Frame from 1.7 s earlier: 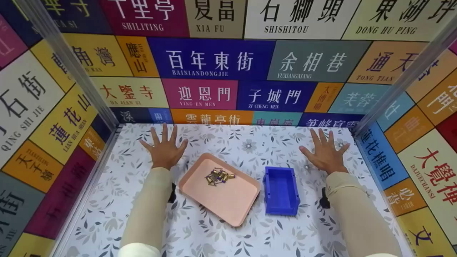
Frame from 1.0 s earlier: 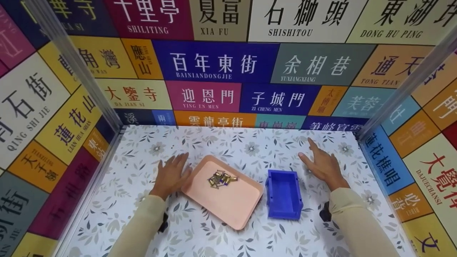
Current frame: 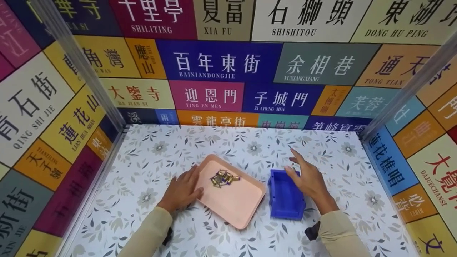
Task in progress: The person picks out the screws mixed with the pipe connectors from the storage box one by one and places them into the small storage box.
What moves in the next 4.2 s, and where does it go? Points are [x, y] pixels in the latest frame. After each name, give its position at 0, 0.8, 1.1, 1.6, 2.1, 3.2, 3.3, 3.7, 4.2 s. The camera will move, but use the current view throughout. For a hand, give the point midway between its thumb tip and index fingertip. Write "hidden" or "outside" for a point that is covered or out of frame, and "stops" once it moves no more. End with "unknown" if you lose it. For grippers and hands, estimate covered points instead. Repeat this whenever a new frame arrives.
right hand: [292, 155] [257, 163] [247, 166] [236, 171] [232, 170] [223, 168] [222, 168] [218, 168] [217, 170]

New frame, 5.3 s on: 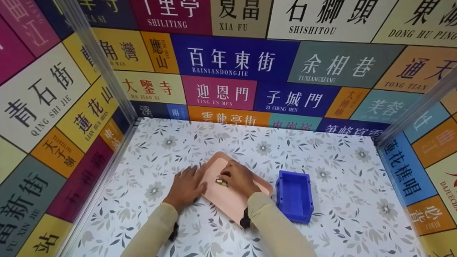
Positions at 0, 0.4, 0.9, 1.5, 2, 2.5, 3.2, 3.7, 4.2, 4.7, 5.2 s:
small dark screw: hidden hidden hidden hidden hidden hidden [240, 167] [256, 165] [275, 163] [290, 168] [296, 173]
right hand: [224, 173] [225, 173] [226, 173] [228, 171] [230, 167] [234, 164] [247, 165] [263, 164] [282, 162] [297, 167] [303, 172]

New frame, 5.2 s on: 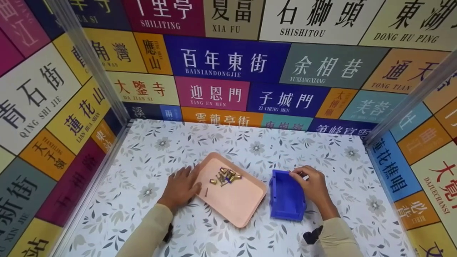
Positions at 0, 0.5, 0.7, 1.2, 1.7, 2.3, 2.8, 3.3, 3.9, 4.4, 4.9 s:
right hand: [295, 171] [297, 172] [298, 173] [298, 174] [299, 174] [299, 175] [299, 176] [299, 176] [288, 173] [269, 167] [253, 166]

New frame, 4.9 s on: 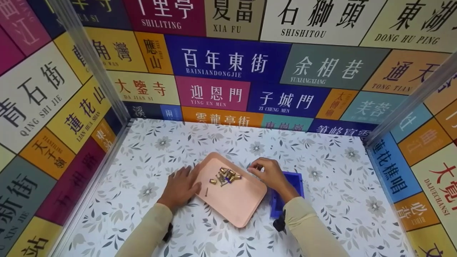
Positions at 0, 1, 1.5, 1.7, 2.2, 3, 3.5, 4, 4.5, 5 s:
right hand: [253, 166] [223, 177] [214, 179] [213, 181] [212, 184] stops

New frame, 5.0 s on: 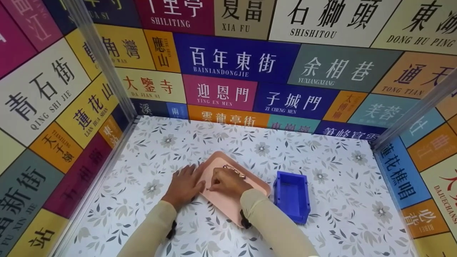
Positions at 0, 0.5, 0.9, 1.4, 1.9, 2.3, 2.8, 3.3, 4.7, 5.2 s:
small dark screw: [208, 189] [208, 190] [218, 184] [231, 177] [245, 169] [266, 163] [284, 165] [292, 171] [292, 178] [292, 179]
right hand: [215, 185] [214, 185] [218, 182] [231, 176] [253, 168] [274, 163] [292, 164] [299, 169] [299, 175] [299, 175]

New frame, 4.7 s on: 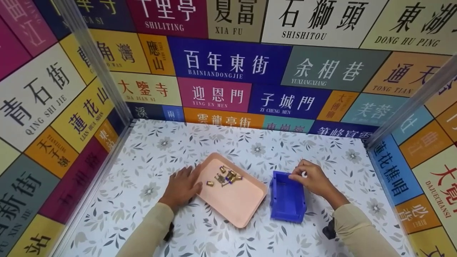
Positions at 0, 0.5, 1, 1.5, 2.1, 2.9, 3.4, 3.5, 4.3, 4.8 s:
right hand: [295, 174] [295, 174] [292, 175] [280, 171] [257, 162] [226, 164] [223, 165] [222, 166] [221, 172] [221, 173]

